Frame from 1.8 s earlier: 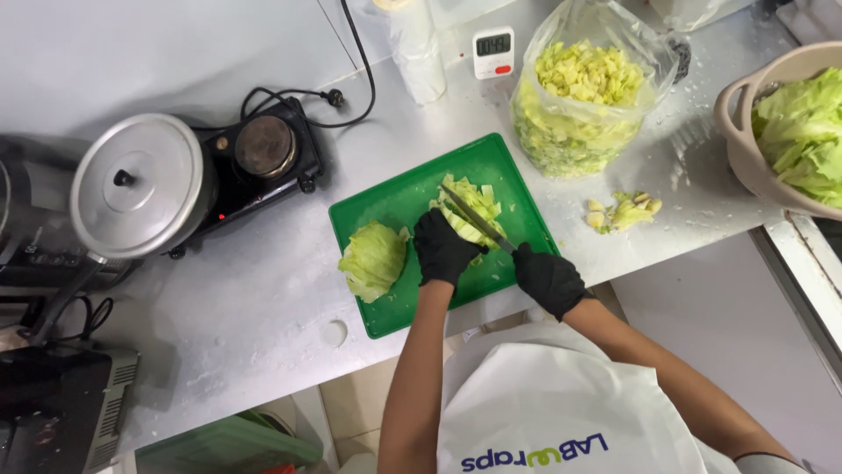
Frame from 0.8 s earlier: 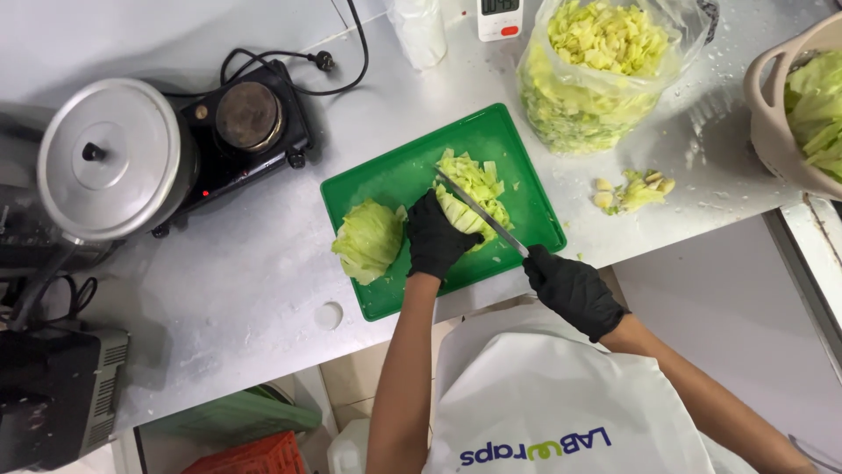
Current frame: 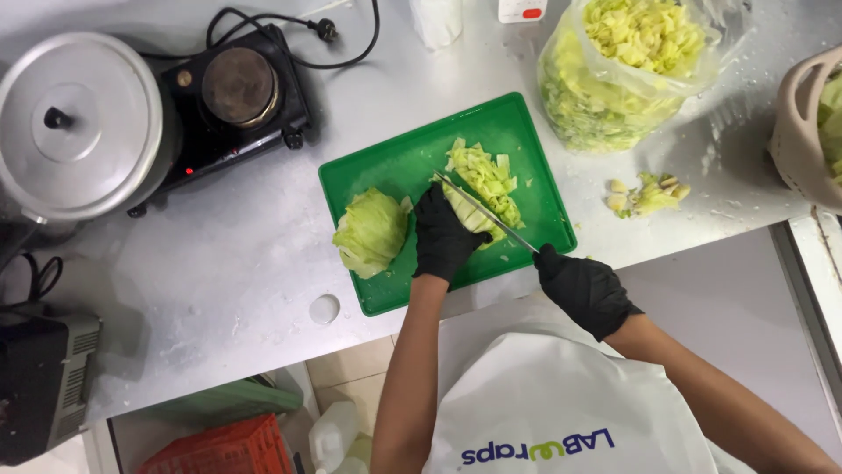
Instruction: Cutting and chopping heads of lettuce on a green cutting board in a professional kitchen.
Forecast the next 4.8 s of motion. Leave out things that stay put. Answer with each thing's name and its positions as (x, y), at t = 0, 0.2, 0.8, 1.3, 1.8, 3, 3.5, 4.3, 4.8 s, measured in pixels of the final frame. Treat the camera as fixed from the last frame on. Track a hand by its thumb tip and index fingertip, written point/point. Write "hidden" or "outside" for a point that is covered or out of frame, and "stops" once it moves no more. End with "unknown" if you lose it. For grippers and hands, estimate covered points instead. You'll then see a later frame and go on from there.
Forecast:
kitchen knife: (492, 216) (492, 224) (489, 220) (480, 217) (484, 222) (484, 219) (480, 219) (470, 215) (471, 219)
left hand: (491, 239)/(437, 183) (491, 241)/(439, 183) (490, 245)/(440, 186) (488, 244)/(439, 187) (492, 240)/(439, 186) (484, 239)/(431, 190) (465, 230)/(433, 192) stops
right hand: (544, 265)/(544, 265) (548, 274)/(545, 266) (538, 266)/(544, 254) (521, 260)/(522, 246) (517, 259)/(517, 248) (534, 276)/(538, 255) (528, 269)/(531, 261) (506, 253)/(507, 238) (504, 256)/(502, 238)

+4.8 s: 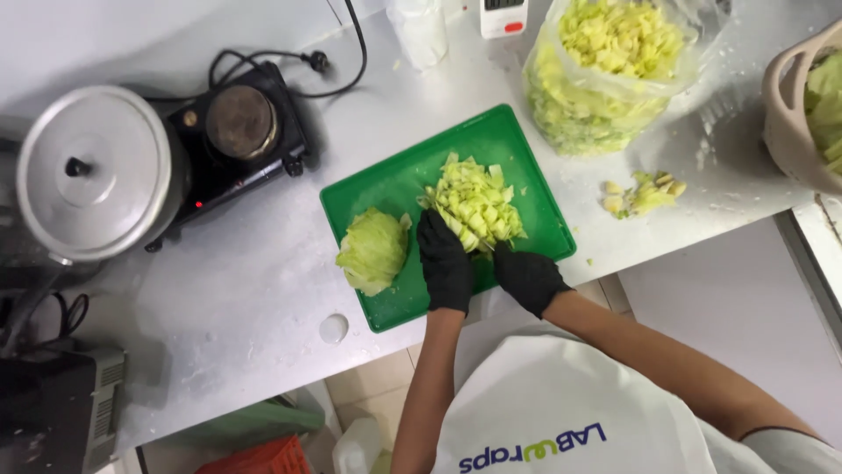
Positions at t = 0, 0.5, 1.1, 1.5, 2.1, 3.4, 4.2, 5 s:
kitchen knife: (468, 229) (488, 239) (478, 216) (477, 237) (472, 238) (459, 231) (469, 233) (469, 221)
left hand: (462, 240)/(430, 211) (466, 248)/(427, 211) (489, 262)/(423, 204) (475, 249)/(427, 207) (470, 250)/(424, 209) (456, 247)/(426, 215) (454, 245)/(421, 213) (473, 252)/(426, 217)
right hand: (504, 264)/(501, 246) (534, 279)/(533, 264) (521, 258)/(533, 260) (526, 285)/(541, 273) (522, 287)/(530, 282) (507, 268)/(510, 260) (516, 270)/(513, 252) (511, 263)/(517, 254)

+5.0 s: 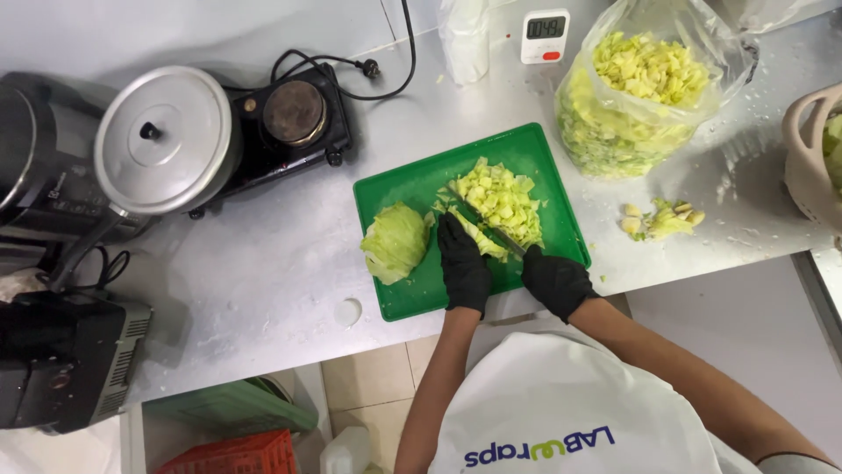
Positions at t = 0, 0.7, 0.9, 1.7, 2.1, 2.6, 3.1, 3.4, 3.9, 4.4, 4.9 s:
kitchen knife: (488, 226) (482, 234) (482, 238) (482, 241) (482, 239) (479, 240) (472, 236) (489, 247) (485, 225) (487, 230) (477, 244)
left hand: (489, 255)/(449, 215) (484, 255)/(446, 214) (484, 255)/(445, 214) (458, 240)/(445, 223) (473, 257)/(457, 229) (467, 259)/(461, 229) (464, 255)/(458, 228) (469, 259)/(460, 228) (471, 258)/(460, 228) (468, 257)/(449, 223) (459, 256)/(455, 230)
right hand: (525, 270)/(532, 262) (532, 280)/(540, 269) (529, 287)/(537, 282) (529, 290)/(533, 274) (526, 287)/(533, 280) (521, 280)/(527, 273) (507, 278)/(511, 270) (533, 294)/(533, 267) (518, 266)/(521, 258) (527, 277)/(535, 274) (518, 292)/(528, 284)

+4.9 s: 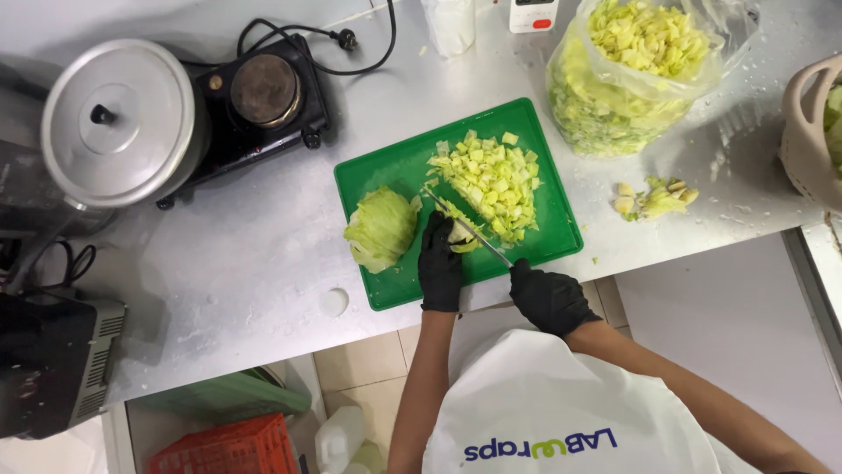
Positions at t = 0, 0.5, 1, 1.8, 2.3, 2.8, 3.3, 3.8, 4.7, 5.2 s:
kitchen knife: (472, 232) (473, 235) (483, 239) (470, 232) (472, 234) (472, 242) (473, 215) (482, 212) (479, 233) (468, 225)
left hand: (454, 245)/(450, 217) (451, 240)/(445, 223) (453, 249)/(456, 227) (446, 250)/(450, 227) (446, 252)/(449, 228) (443, 249)/(444, 229) (456, 250)/(447, 224) (453, 249)/(429, 214) (463, 251)/(449, 226) (458, 255)/(459, 232)
right hand: (516, 281)/(525, 273) (516, 279)/(520, 270) (526, 288)/(521, 260) (515, 281)/(521, 260) (520, 283)/(520, 260) (520, 282)/(519, 260) (512, 253)/(516, 253) (524, 254)/(534, 257) (523, 280)/(526, 264) (511, 266)/(515, 262)

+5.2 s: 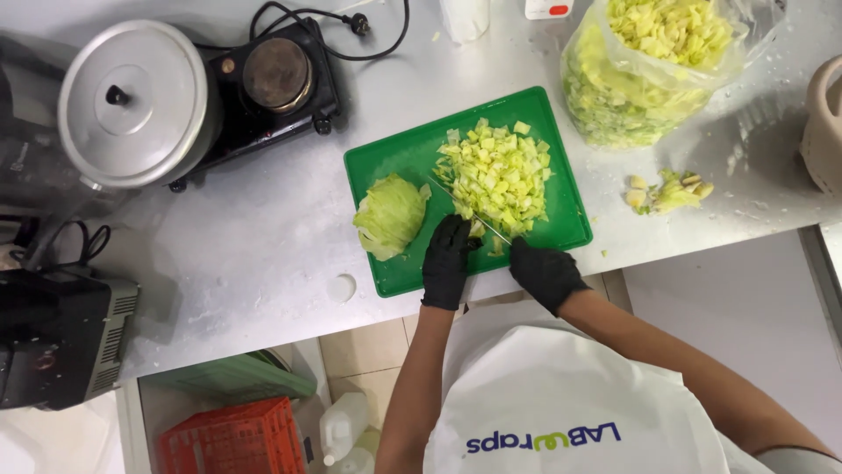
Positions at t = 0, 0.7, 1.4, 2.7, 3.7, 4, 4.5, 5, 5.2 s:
kitchen knife: (476, 216) (484, 222) (480, 226) (489, 226) (486, 236) (463, 218) (483, 242) (470, 220) (483, 245)
left hand: (466, 245)/(468, 222) (461, 239)/(465, 223) (457, 247)/(465, 227) (471, 233)/(463, 217) (456, 242)/(460, 226) (462, 243)/(457, 229) (449, 245)/(452, 235) (449, 255)/(454, 238) (450, 252)/(453, 243)
right hand: (520, 258)/(524, 253) (532, 260)/(537, 260) (527, 264)/(533, 260) (535, 272)/(538, 247) (530, 283)/(533, 257) (505, 260)/(507, 254) (531, 286)/(532, 259) (516, 259)/(523, 253) (533, 279)/(533, 261)

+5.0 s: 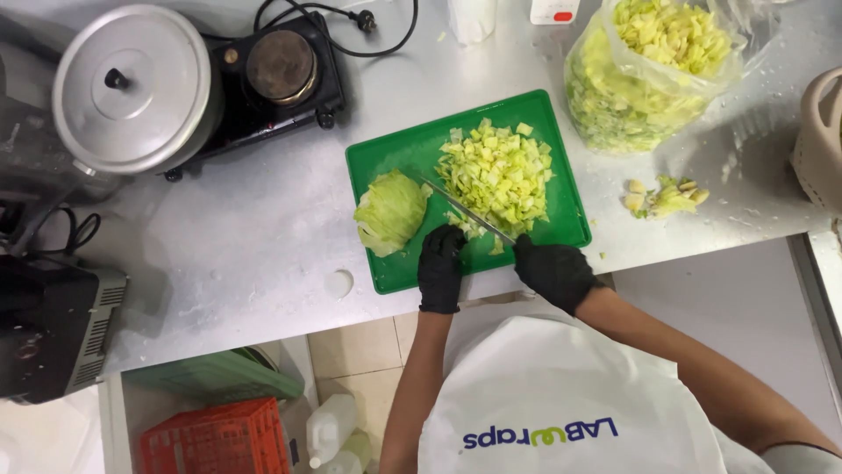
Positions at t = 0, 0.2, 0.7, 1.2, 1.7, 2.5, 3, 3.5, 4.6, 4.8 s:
kitchen knife: (474, 216) (487, 241) (491, 229) (481, 235) (496, 244) (498, 242) (495, 250) (494, 245) (497, 246) (490, 247)
right hand: (519, 256)/(526, 250) (536, 276)/(536, 258) (539, 272)/(538, 247) (533, 278)/(533, 257) (556, 278)/(558, 271) (553, 283)/(561, 280) (542, 292)/(546, 286) stops

